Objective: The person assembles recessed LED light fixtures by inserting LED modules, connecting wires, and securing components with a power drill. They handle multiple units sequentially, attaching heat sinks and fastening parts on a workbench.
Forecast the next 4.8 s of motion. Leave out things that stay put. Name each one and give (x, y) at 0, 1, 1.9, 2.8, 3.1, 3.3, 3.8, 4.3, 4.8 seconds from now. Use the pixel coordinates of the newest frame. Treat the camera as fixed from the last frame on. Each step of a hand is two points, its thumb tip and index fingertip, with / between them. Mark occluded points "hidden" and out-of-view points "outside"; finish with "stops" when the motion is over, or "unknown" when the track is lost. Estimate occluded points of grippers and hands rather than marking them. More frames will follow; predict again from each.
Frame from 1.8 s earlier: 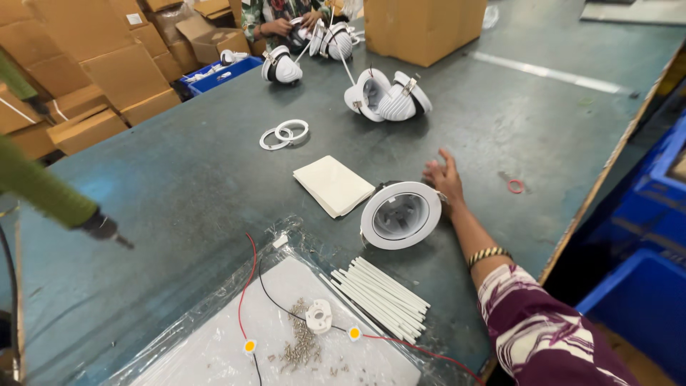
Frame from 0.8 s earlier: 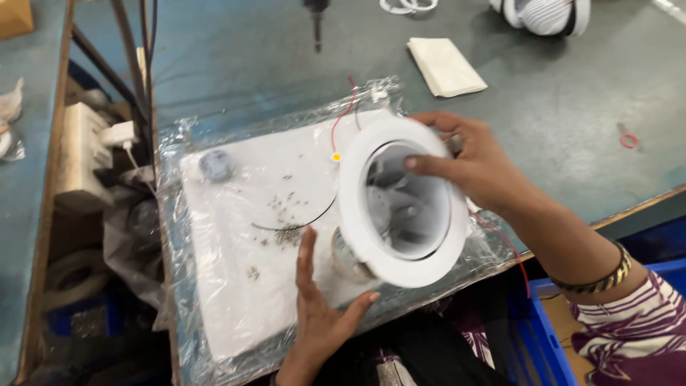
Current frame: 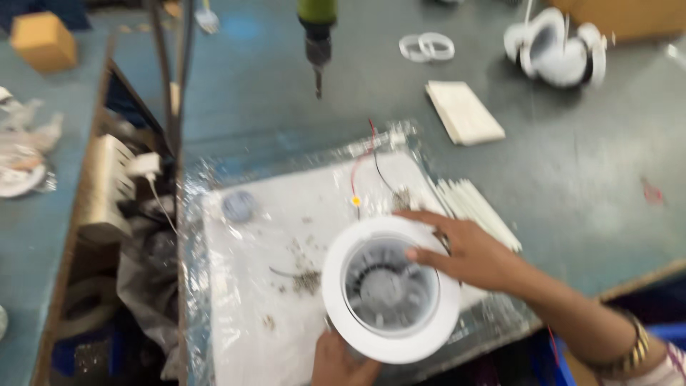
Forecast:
LED chip with red and black wires: (356, 200) (356, 200) (338, 154) (385, 295) (389, 301) (387, 300) (0, 196) (175, 184) (176, 183)
white plastic LED holder ring: hidden (405, 212) (482, 182) (383, 283) (388, 289) (386, 291) (9, 185) (182, 182) (183, 185)
left hand: (374, 331)/(362, 298) (352, 224)/(336, 227) (324, 161)/(318, 160) (370, 299)/(367, 310) (377, 313)/(370, 301) (373, 320)/(366, 314) (15, 228)/(23, 230) (167, 190)/(169, 193) (171, 192)/(170, 193)
right hand: (407, 255)/(397, 212) (405, 227)/(409, 207) (504, 195)/(494, 177) (400, 312)/(403, 269) (407, 308)/(404, 275) (403, 308)/(394, 277) (314, 232)/(301, 208) (258, 203)/(255, 193) (233, 174)/(237, 172)

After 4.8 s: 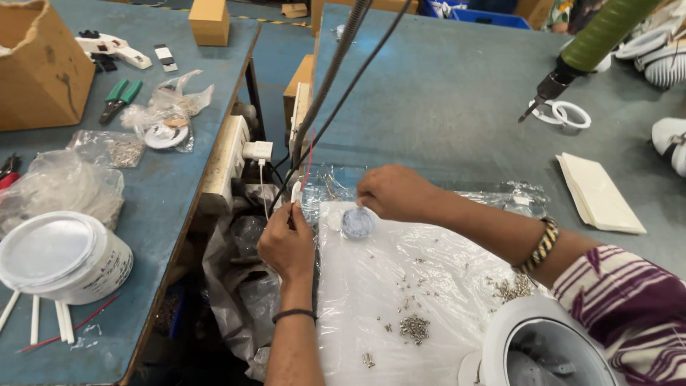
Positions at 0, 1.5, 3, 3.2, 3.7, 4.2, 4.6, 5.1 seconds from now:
LED chip with red and black wires: (297, 193) (301, 189) (355, 194) stops
white plastic LED holder ring: (296, 193) (300, 188) (352, 193) stops
small paste applicator stick: hidden (368, 207) (361, 189) stops
left hand: (296, 203)/(293, 203) (299, 193)/(297, 195) (347, 201)/(351, 202) stops
right hand: (361, 204)/(363, 202) (368, 207)/(369, 210) (376, 192)/(368, 187) (380, 193)/(369, 189) (377, 193)/(368, 189) (379, 192)/(369, 187) (378, 194)/(369, 190) (381, 189)/(374, 186)

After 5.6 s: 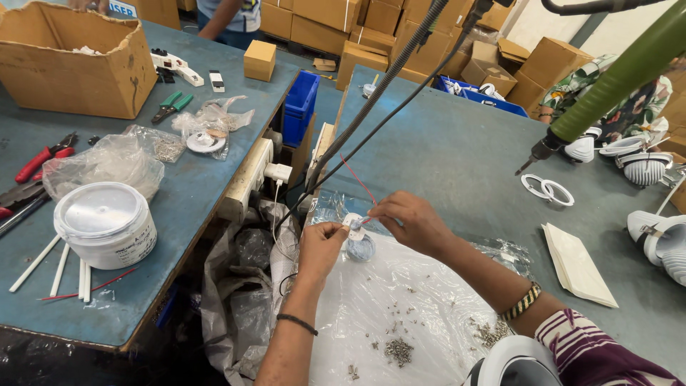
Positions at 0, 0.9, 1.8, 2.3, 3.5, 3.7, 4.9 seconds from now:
white round downlight housing: (514, 365) (514, 365) (514, 365) outside outside stops
LED chip with red and black wires: (355, 226) (327, 203) (334, 224) outside outside outside outside
white plastic LED holder ring: (354, 225) (326, 201) (334, 222) outside outside outside hidden
small paste applicator stick: (364, 220) (371, 249) hidden hidden (392, 301) stops
left hand: (348, 228)/(350, 230) (322, 210)/(323, 212) (330, 232)/(327, 230) outside outside outside outside
right hand: (378, 218)/(373, 214) (378, 248)/(375, 246) outside/(572, 362) outside outside outside outside

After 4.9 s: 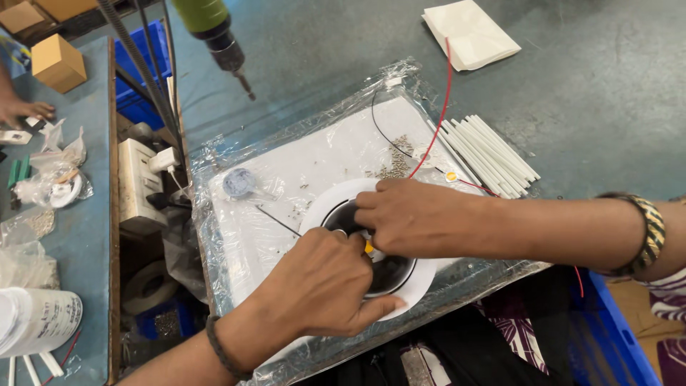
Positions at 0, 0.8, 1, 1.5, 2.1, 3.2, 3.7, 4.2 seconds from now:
LED chip with red and black wires: (369, 247) (366, 248) (364, 249) (365, 246) (365, 243) (351, 247) (353, 246) (364, 242)
white plastic LED holder ring: hidden hidden hidden hidden (369, 242) (356, 247) (358, 246) (369, 242)
left hand: (397, 305)/(340, 278) (414, 335)/(366, 249) (412, 332)/(368, 256) (409, 333)/(365, 262) (407, 327)/(371, 250) (386, 313)/(357, 261) (396, 332)/(363, 252) (412, 324)/(366, 254)
right hand: (392, 244)/(398, 238) (393, 254)/(400, 245) (393, 255)/(399, 246) (398, 260)/(406, 251) (529, 192)/(518, 177) (454, 217)/(454, 216) (446, 220)/(447, 215) (403, 262)/(404, 248)

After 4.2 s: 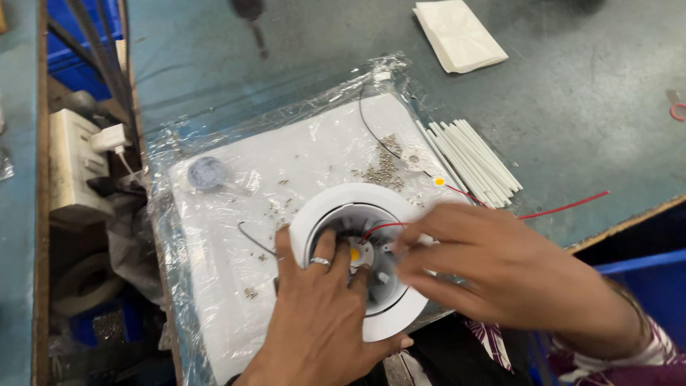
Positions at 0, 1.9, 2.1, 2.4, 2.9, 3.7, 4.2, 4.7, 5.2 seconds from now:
green electric screwdriver: (249, 11) hidden (306, 1) (534, 121) (517, 141) (515, 201) (572, 111) (536, 108) (546, 112)
left hand: (405, 345)/(355, 266) (402, 333)/(350, 278) (406, 336)/(354, 270) (410, 342)/(356, 267) (412, 342)/(356, 272) (414, 337)/(356, 288) (410, 340)/(360, 268) (331, 244)/(372, 183) (331, 237)/(358, 195)

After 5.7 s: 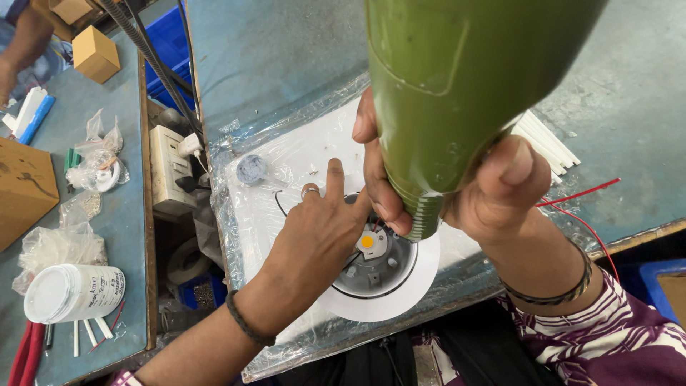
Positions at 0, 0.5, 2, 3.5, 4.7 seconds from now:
green electric screwdriver: (456, 91) (465, 76) (415, 128) (433, 182) (407, 121)
left hand: (337, 222)/(351, 187) (353, 233)/(364, 146) (312, 215)/(313, 218) (329, 275)/(314, 271) (339, 248)/(349, 241)
right hand: (527, 158)/(372, 122) (528, 135)/(388, 118) (424, 93)/(454, 122) (498, 123)/(500, 115) (454, 200)/(347, 136)

